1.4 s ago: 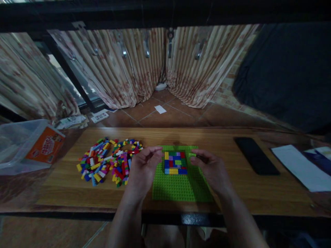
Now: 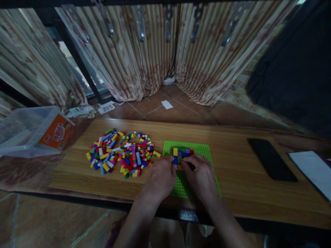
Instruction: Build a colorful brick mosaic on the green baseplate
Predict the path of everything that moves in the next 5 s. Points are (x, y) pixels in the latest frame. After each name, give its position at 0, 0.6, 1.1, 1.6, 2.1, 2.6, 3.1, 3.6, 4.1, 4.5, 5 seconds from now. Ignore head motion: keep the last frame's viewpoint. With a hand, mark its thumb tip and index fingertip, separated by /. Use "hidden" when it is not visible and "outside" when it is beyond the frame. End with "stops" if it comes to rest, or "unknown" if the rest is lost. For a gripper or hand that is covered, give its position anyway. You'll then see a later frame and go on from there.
left hand: (174, 165)/(174, 161) (173, 157)/(173, 155) (176, 155)/(175, 155) (176, 155)/(175, 155) (175, 156)/(174, 156) (169, 153)/(171, 150) (176, 159)/(175, 151) (182, 170)/(177, 151) (188, 170)/(185, 153) (193, 183)/(187, 159) (188, 180)/(184, 169)
right hand: (183, 162)/(181, 163) (194, 153)/(192, 152) (186, 157)/(190, 150) (186, 157)/(189, 150) (184, 158)/(189, 149) (196, 149)/(196, 147) (195, 150)/(195, 147) (189, 154)/(187, 148) (191, 156)/(189, 150) (190, 157)/(190, 152) (190, 156)/(192, 152)

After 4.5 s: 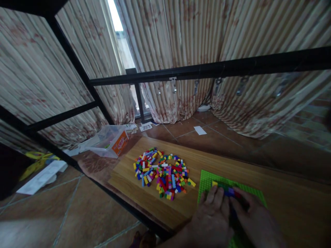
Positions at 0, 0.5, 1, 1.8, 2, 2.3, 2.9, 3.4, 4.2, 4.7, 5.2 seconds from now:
magenta brick: hidden hidden hidden hidden hidden hidden hidden hidden (210, 185) (216, 189) (236, 188)
left hand: (239, 235)/(230, 198) (232, 226)/(225, 210) (233, 221)/(224, 207) (231, 220)/(225, 208) (231, 220)/(225, 207) (231, 218)/(227, 208) (163, 173)/(167, 167) (165, 173)/(168, 169) (209, 189)/(209, 189) (204, 184)/(205, 184) (167, 172)/(172, 168)
right hand: (234, 197)/(232, 191) (233, 196)/(235, 192) (233, 197)/(235, 192) (234, 197)/(236, 191) (233, 197)/(236, 191) (233, 195)/(236, 191) (231, 192)/(233, 190) (230, 191)/(232, 188) (209, 186)/(206, 183) (218, 186)/(213, 181) (234, 188)/(234, 182)

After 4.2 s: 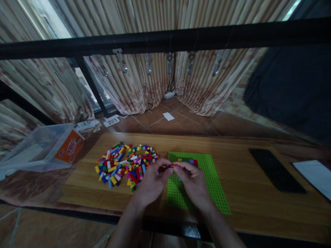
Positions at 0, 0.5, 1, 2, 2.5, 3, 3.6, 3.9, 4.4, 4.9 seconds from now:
magenta brick: (175, 165) (179, 168) (195, 161) (193, 169) (189, 169) stops
left hand: (174, 169)/(175, 169) (170, 166)/(171, 166) (136, 165)/(141, 160) (178, 174)/(183, 171) (179, 175)/(183, 171) (178, 176)/(182, 171) (179, 176)/(182, 172) (180, 177)/(184, 172) (182, 185)/(190, 177) (184, 185)/(190, 180)
right hand: (174, 167)/(171, 165) (180, 164)/(177, 161) (193, 162)/(193, 157) (197, 168)/(195, 169) (191, 170)/(190, 173) (195, 169)/(193, 169) (195, 167)/(194, 163) (192, 167)/(195, 162) stops

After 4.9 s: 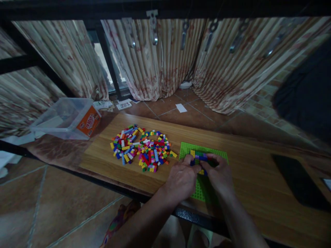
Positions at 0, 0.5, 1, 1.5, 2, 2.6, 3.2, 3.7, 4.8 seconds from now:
long yellow brick: (173, 154) (174, 154) (176, 153) (197, 159) (198, 158) (173, 163) (168, 160) stops
left hand: (195, 175)/(202, 172) (168, 152)/(175, 149) (173, 154)/(176, 153) (195, 161)/(199, 157) (191, 161)/(196, 158) (166, 156)/(172, 153) (153, 143)/(157, 139) (154, 144)/(158, 143) (200, 163)/(206, 162)
right hand: (202, 160)/(206, 155) (209, 157)/(211, 155) unknown

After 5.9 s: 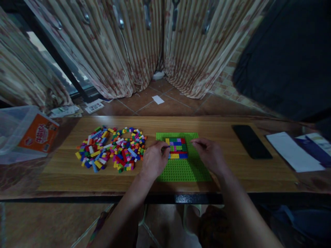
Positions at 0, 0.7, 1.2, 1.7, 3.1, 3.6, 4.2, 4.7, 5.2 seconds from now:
small dark brick: hidden hidden hidden hidden hidden hidden hidden (129, 134) (167, 143)
left hand: (168, 149)/(169, 148) (169, 151)/(167, 145) (169, 152)/(167, 147) (168, 152)/(167, 147) (126, 146)/(133, 145) (132, 138)/(134, 135) (131, 139)/(131, 134) (131, 137)/(134, 131) (168, 147)/(167, 142)
right hand: (193, 144)/(189, 144) (184, 151)/(184, 147) (183, 151)/(183, 147) (183, 152)/(185, 149) (184, 145)/(185, 147) (184, 145)/(184, 147) (184, 145)/(184, 146) (185, 142)/(185, 143) (168, 147)/(167, 141)

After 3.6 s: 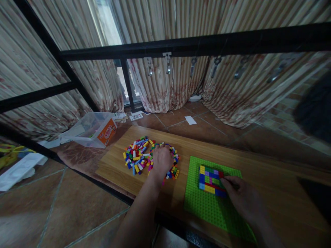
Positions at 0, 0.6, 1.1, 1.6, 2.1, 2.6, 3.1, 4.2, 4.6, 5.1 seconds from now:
small dark brick: hidden hidden (169, 149) (209, 171) (213, 175) (218, 172) (192, 170) (179, 166) (180, 166) hidden
small yellow brick: hidden hidden hidden (207, 171) (211, 174) (194, 161) hidden hidden hidden hidden
left hand: (169, 153)/(170, 150) (168, 153)/(168, 149) (171, 152)/(173, 148) (210, 176)/(208, 170) (214, 178)/(211, 174) (195, 164)/(195, 161) (160, 151)/(165, 147) (168, 155)/(171, 154) (167, 154)/(169, 154) (201, 174)/(206, 175)
right hand: (223, 179)/(222, 180) (224, 179)/(222, 180) (227, 176)/(225, 177) (210, 176)/(209, 169) (213, 176)/(211, 173) (222, 174)/(219, 168) (192, 172)/(189, 168) (183, 170)/(177, 167) (187, 170)/(181, 168) (203, 169)/(200, 167)

